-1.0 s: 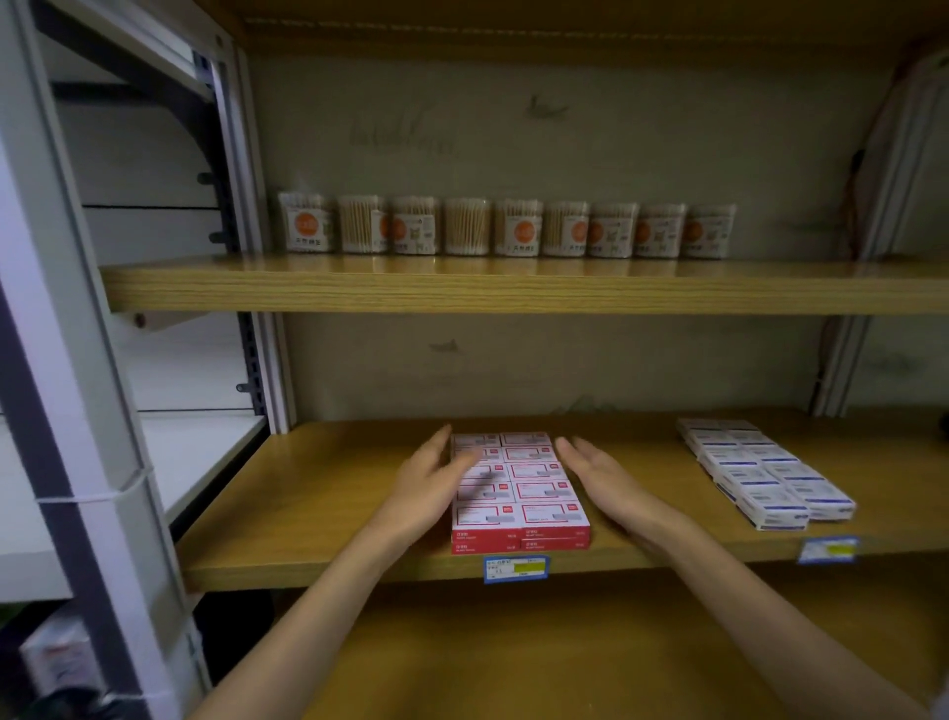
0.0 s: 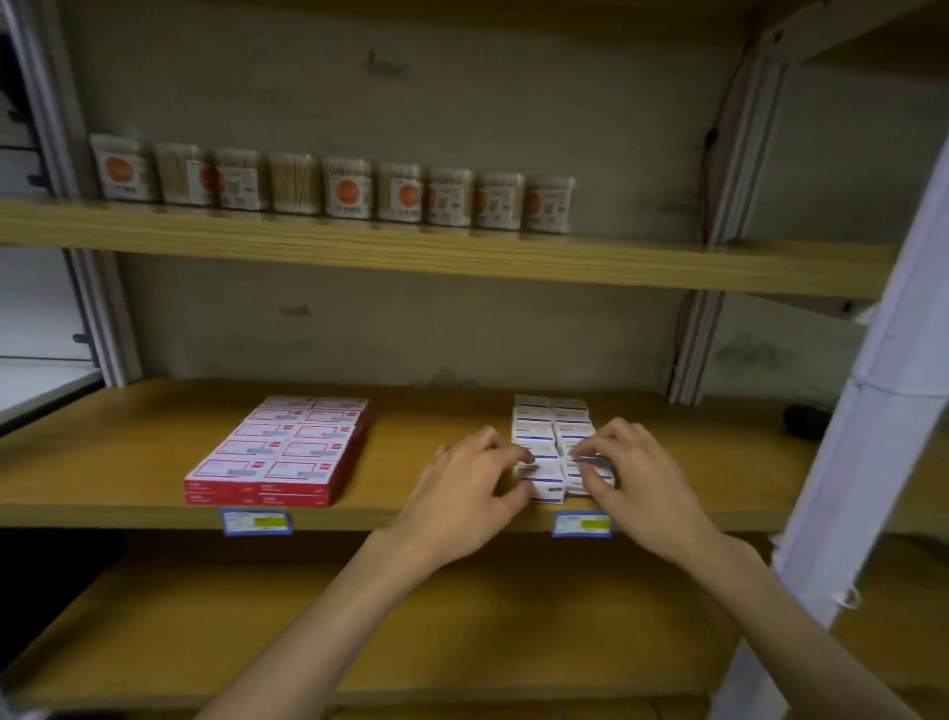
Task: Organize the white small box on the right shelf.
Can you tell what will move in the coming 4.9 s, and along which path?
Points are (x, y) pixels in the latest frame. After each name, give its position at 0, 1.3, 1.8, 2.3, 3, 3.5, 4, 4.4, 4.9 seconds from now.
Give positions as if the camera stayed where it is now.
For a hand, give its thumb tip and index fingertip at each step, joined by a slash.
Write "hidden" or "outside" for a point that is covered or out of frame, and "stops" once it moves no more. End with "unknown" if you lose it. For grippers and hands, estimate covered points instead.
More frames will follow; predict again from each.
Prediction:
left hand: (537, 474)/(536, 443) (568, 485)/(524, 434) (561, 478)/(526, 433) (549, 433)/(530, 424) (541, 405)/(522, 399) (544, 413)/(530, 412) (550, 372)/(529, 386) (534, 376)/(516, 395) (524, 360)/(526, 369)
right hand: (577, 464)/(569, 449) (580, 480)/(583, 434) (588, 468)/(585, 431) (572, 441)/(573, 426) (577, 420)/(577, 405) (570, 420)/(562, 413) (572, 402)/(572, 402) (563, 404)/(558, 408) (588, 382)/(591, 382)

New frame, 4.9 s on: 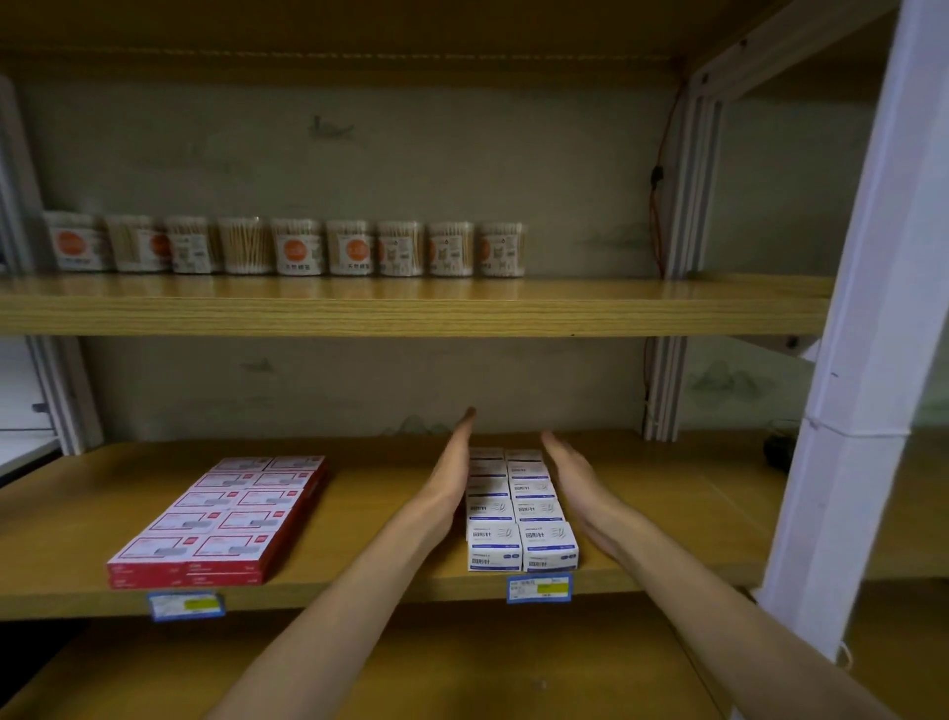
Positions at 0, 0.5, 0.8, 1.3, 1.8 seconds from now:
left hand: (474, 410)/(483, 418) (493, 417)/(503, 451) (505, 545)/(443, 476) (516, 566)/(488, 502) (502, 529)/(463, 480)
right hand: (544, 430)/(553, 427) (520, 445)/(544, 440) (546, 507)/(561, 466) (526, 565)/(527, 486) (542, 500)/(558, 462)

